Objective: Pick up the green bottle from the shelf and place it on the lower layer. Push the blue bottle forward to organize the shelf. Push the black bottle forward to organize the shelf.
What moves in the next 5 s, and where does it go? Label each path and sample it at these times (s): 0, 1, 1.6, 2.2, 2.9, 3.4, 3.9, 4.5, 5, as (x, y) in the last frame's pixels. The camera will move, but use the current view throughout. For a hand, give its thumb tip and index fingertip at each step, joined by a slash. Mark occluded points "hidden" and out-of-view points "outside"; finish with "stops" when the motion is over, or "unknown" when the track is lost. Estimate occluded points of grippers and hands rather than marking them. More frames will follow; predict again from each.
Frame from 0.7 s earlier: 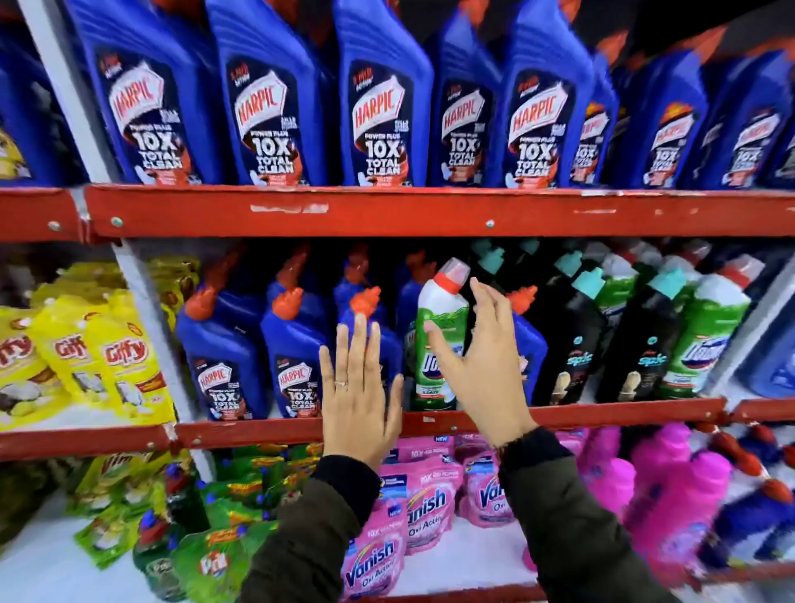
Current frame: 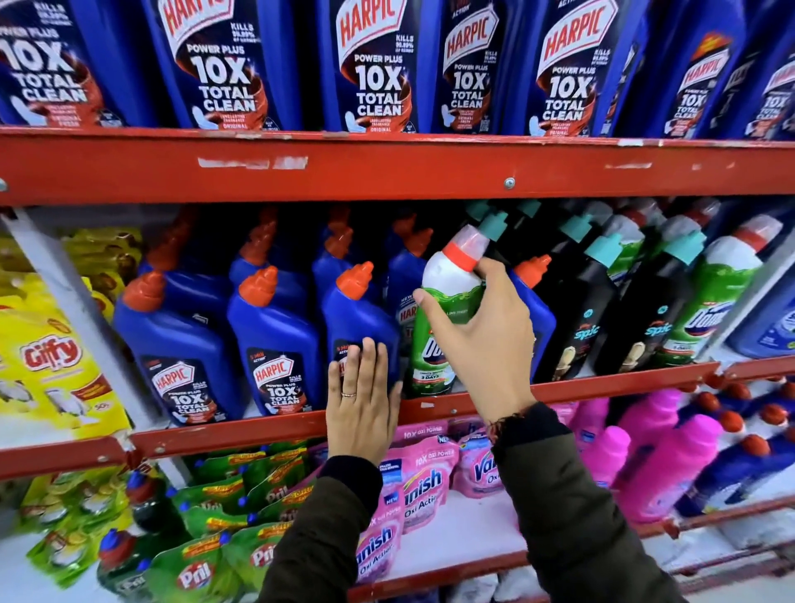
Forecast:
green Domex bottle with white top and red cap: (445, 313) (446, 508) (452, 513) stops
blue Harpic bottle with orange cap: (535, 317) (535, 317) (535, 317) (495, 322) (433, 333) (439, 336) stops
black Spic bottle with teal cap: (648, 311) (648, 311) (648, 311) (648, 311) (648, 311) (653, 291) (656, 302) (539, 308) (507, 319)
right hand: (422, 288)/(467, 262) (424, 504)/(457, 479) (449, 451)/(477, 426) (472, 302)/(504, 299) (409, 315)/(444, 289) (641, 250)/(700, 235) (646, 279)/(699, 272) (529, 271)/(577, 260) (487, 289)/(534, 266)

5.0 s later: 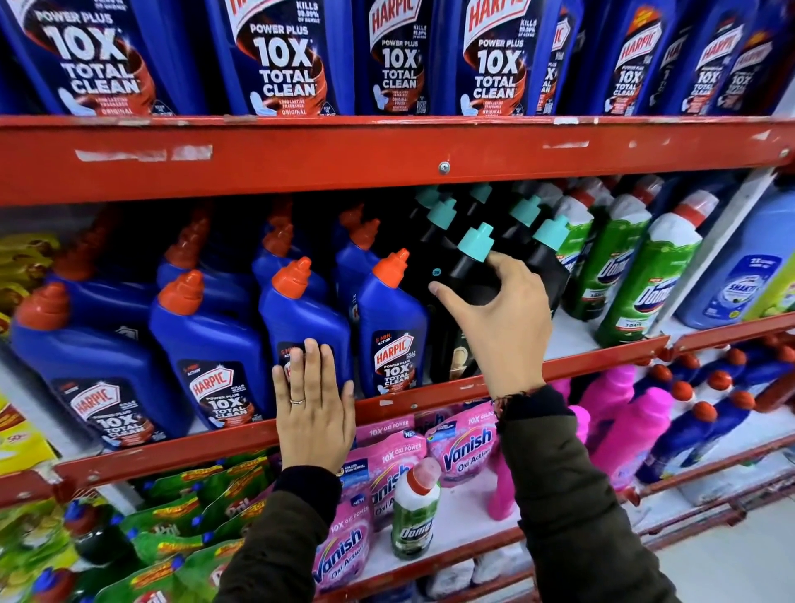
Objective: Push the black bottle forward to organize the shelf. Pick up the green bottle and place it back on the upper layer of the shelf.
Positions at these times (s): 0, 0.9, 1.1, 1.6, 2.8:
green Domex bottle with white top and red cap: (416, 510) (416, 508) (453, 479) (634, 307) (608, 261)
right hand: (436, 280)/(483, 253) (393, 505)/(430, 475) (432, 468)/(466, 444) (622, 281)/(688, 264) (570, 268)/(621, 238)

